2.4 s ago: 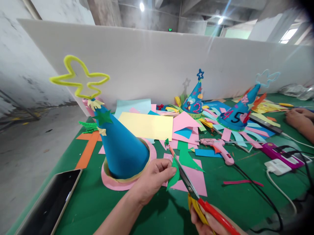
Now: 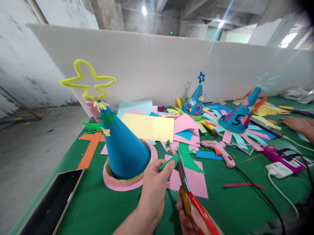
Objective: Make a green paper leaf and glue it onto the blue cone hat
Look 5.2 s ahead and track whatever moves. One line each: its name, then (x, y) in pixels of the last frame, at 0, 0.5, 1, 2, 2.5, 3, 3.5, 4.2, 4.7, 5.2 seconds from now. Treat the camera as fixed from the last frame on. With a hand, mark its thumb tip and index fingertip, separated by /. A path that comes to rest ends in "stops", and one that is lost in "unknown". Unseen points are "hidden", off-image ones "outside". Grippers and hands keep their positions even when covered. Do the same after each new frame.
red and yellow scissors: (190, 196) (189, 197) (189, 196) (191, 196) (192, 196) (196, 197) (198, 198) (188, 196) (192, 197) (192, 197)
left hand: (176, 160)/(172, 168) (174, 160)/(169, 173) (174, 162)/(171, 176) (176, 162)/(173, 177) (177, 163)/(173, 176) (177, 163)/(173, 175) (178, 163)/(173, 172) (173, 159)/(168, 169) (177, 161)/(171, 170) (175, 161)/(173, 170)

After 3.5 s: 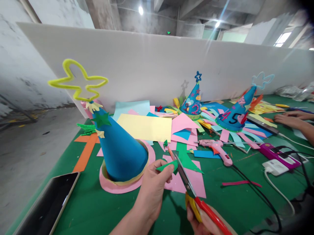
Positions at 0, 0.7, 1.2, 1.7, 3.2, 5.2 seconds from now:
red and yellow scissors: (195, 198) (185, 197) (190, 198) (189, 198) (193, 198) (191, 200)
green paper leaf: (169, 166) (163, 162) (166, 163) (165, 164) (167, 165) (166, 161)
left hand: (174, 164)/(170, 173) (170, 160)/(165, 171) (173, 162)/(168, 171) (172, 161)/(170, 171) (176, 164)/(175, 171) (173, 164)/(171, 171)
right hand: (198, 210)/(187, 221) (185, 205)/(175, 217) (192, 207)/(180, 215) (192, 208)/(175, 212) (194, 209)/(184, 215) (185, 210)/(176, 218)

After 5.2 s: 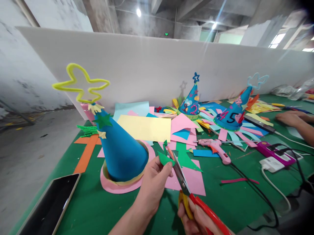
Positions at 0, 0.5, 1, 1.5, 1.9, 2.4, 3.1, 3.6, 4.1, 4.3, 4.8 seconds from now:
red and yellow scissors: (191, 197) (192, 197) (193, 198) (193, 199) (194, 199) (194, 199) (208, 167) stops
green paper leaf: (166, 160) (167, 161) (167, 160) (167, 161) (167, 160) (167, 160) (172, 164) (172, 176) (161, 175) (161, 177) (167, 177)
left hand: (173, 162)/(172, 169) (174, 163)/(172, 172) (174, 165)/(172, 172) (174, 165)/(173, 172) (175, 165)/(173, 173) (174, 165)/(172, 172) (174, 162)/(175, 172) (168, 171)/(175, 176) (163, 174)/(166, 185) (166, 178)/(168, 183) (172, 183)/(173, 187)
right hand: (186, 207)/(177, 215) (194, 203)/(181, 217) (193, 206)/(182, 219) (194, 209)/(184, 220) (194, 210)/(184, 221) (194, 209)/(186, 222) (207, 173)/(206, 162) (186, 183)/(183, 166) (163, 179)/(159, 174) (165, 178)/(160, 176) (166, 163)/(170, 176)

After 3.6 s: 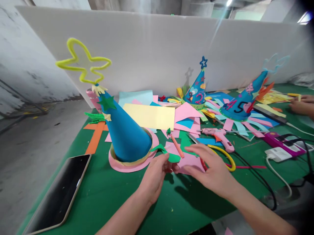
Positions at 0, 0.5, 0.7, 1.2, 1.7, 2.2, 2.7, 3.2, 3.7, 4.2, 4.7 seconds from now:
green paper leaf: (174, 158) (163, 157) (164, 159) (169, 159) (165, 156) (168, 160) (164, 157) stops
left hand: (170, 154)/(176, 158) (166, 156)/(168, 166) (168, 159)/(170, 165) (174, 165)/(174, 168) (166, 158)/(165, 163) (170, 164)/(174, 171) (167, 162)/(167, 164) (158, 157)/(167, 163) (164, 159)/(165, 168) (169, 163)/(170, 167) (164, 159)/(166, 165)
right hand: (187, 165)/(185, 150) (165, 160)/(161, 156) (167, 160)/(162, 158) (168, 147)/(172, 159) (176, 143)/(170, 147) (169, 154)/(170, 158) (173, 146)/(170, 156) (169, 153)/(168, 156) (168, 152)/(167, 156) (168, 155)/(164, 153) (167, 155)/(170, 158)

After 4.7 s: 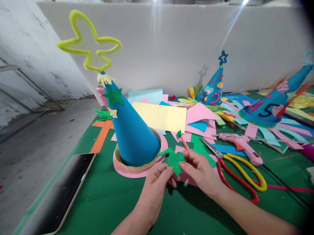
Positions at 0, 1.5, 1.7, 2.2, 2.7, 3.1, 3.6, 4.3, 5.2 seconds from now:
green paper leaf: (176, 163) (174, 177) (180, 161) (173, 163) (176, 163) (173, 170) (175, 172) (175, 166) (178, 166)
right hand: (179, 162)/(182, 166) (179, 167)/(180, 175) (182, 157)/(183, 164) (189, 149)/(180, 151) (180, 158)/(180, 158) (178, 165)/(178, 164) (179, 167)/(178, 166) (181, 162)/(179, 161) (183, 163)/(181, 161)

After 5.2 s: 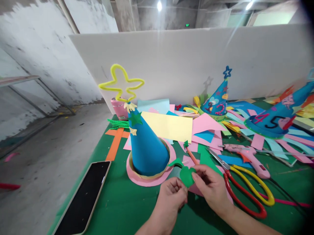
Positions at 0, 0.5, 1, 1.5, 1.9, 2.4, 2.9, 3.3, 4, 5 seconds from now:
green paper leaf: (187, 176) (186, 172) (184, 172) (185, 176) (182, 178) (185, 179) (185, 185) (181, 190) (181, 189) (184, 191)
left hand: (190, 188)/(183, 191) (189, 187)/(185, 190) (189, 184)/(186, 193) (182, 176)/(183, 181) (185, 178)/(182, 184) (184, 182)/(185, 185) (173, 177)/(170, 167) (190, 218)/(190, 202) (187, 220)/(185, 203) (192, 227)/(187, 205)
right hand: (192, 174)/(190, 172) (191, 170)/(189, 166) (187, 175)/(185, 169) (186, 179)/(184, 173) (200, 166)/(201, 172) (187, 181)/(185, 182) (189, 178)/(185, 184) (186, 188)/(182, 189) (223, 149)/(220, 144) (239, 146)/(236, 141)

